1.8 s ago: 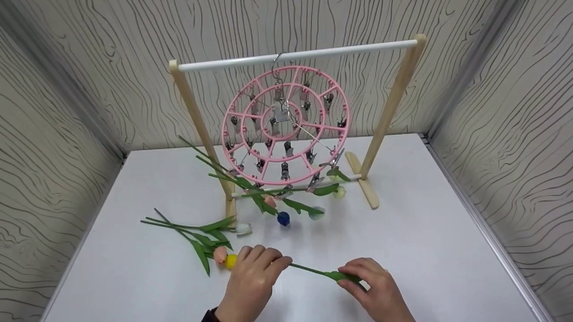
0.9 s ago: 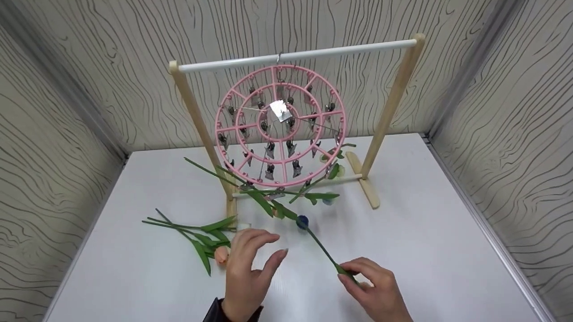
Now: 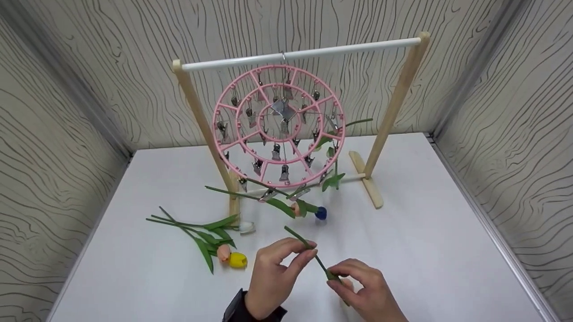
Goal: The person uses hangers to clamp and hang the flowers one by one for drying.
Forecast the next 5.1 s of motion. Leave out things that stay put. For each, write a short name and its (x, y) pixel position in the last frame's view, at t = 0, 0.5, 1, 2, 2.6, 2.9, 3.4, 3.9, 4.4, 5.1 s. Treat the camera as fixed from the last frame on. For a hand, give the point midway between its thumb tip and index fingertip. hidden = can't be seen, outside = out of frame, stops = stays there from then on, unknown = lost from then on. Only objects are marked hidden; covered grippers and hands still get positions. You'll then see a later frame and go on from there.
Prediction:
peach artificial tulip: (325, 269) (326, 254) (336, 250) (354, 240) (353, 240) (353, 237) (352, 236) (352, 235) (351, 233) (328, 215)
left hand: (323, 257) (336, 259) (302, 257) (266, 199) (295, 201) (305, 200) (312, 208) (312, 214) (306, 216) (307, 218)
right hand: (334, 283) (328, 263) (336, 258) (356, 247) (353, 246) (353, 243) (355, 242) (354, 240) (353, 237) (334, 219)

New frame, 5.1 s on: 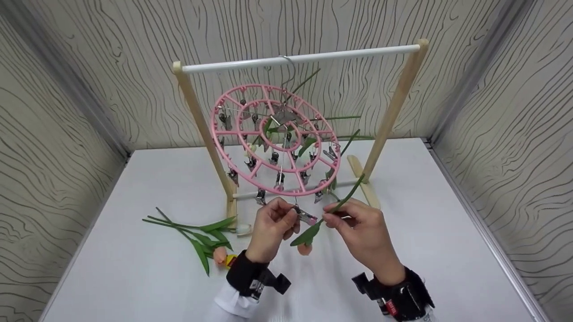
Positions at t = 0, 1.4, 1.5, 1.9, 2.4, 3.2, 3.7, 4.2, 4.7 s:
peach artificial tulip: (323, 219) (315, 208) (315, 207) (303, 205) (290, 203) (248, 199) stops
left hand: (304, 221) (310, 208) (308, 207) (307, 212) (295, 215) (224, 225) (191, 226) (193, 235) (199, 232)
right hand: (330, 222) (345, 223) (348, 225) (356, 225) (358, 229) (356, 249) (360, 258) (376, 260) (378, 262)

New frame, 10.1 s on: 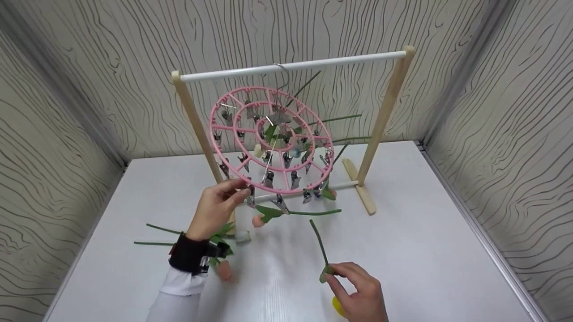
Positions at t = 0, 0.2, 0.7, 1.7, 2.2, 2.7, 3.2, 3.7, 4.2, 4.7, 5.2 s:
yellow artificial tulip: (327, 265) (325, 265) (324, 260) (320, 240) (320, 226) (320, 217) (317, 217) (316, 216) (307, 210) (303, 198) (302, 201)
left hand: (258, 195) (273, 200) (296, 204) (304, 199) (305, 203) (308, 207) (307, 208) (311, 208) (305, 204) (305, 209) (304, 212)
right hand: (331, 280) (330, 279) (327, 273) (323, 253) (322, 241) (321, 232) (318, 233) (319, 232) (332, 238) (341, 243) (343, 244)

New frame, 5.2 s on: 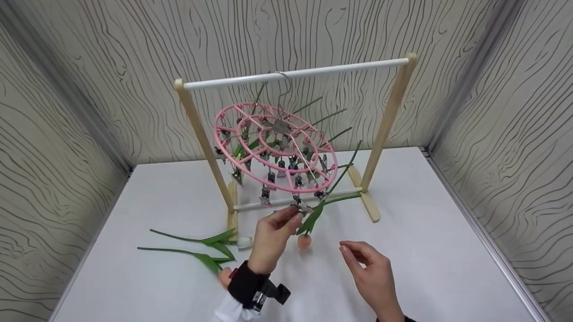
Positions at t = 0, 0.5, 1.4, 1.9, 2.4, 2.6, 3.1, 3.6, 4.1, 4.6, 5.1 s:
peach artificial tulip: (192, 253) (192, 253) (192, 253) (192, 253) (192, 253) (190, 257) (202, 260) (227, 255) (242, 275) (260, 280) (293, 280)
left hand: (307, 219) (309, 217) (258, 238) (205, 235) (194, 259) (195, 264) (210, 271) (233, 266) (249, 285) (265, 291) (293, 287)
right hand: (346, 252) (348, 252) (357, 260) (368, 269) (382, 274) (379, 275) (376, 281) (361, 287) (347, 294) (326, 293) (307, 291)

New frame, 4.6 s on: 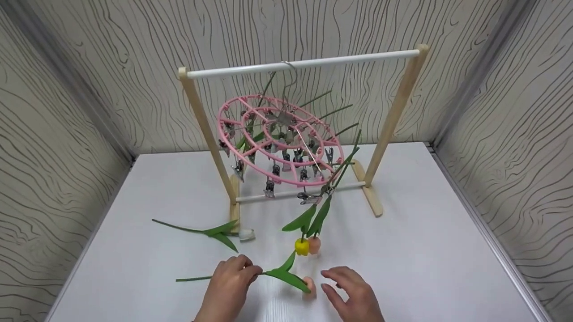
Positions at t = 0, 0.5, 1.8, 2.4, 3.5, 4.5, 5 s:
peach artificial tulip: (261, 273) (294, 273) (353, 244) (338, 232) (324, 217) (312, 202) (316, 194)
left hand: (265, 282) (294, 280) (320, 198) (320, 202) (321, 204) (316, 199) (313, 201)
right hand: (326, 286) (308, 284) (357, 255) (340, 237) (331, 222) (348, 237) (358, 246)

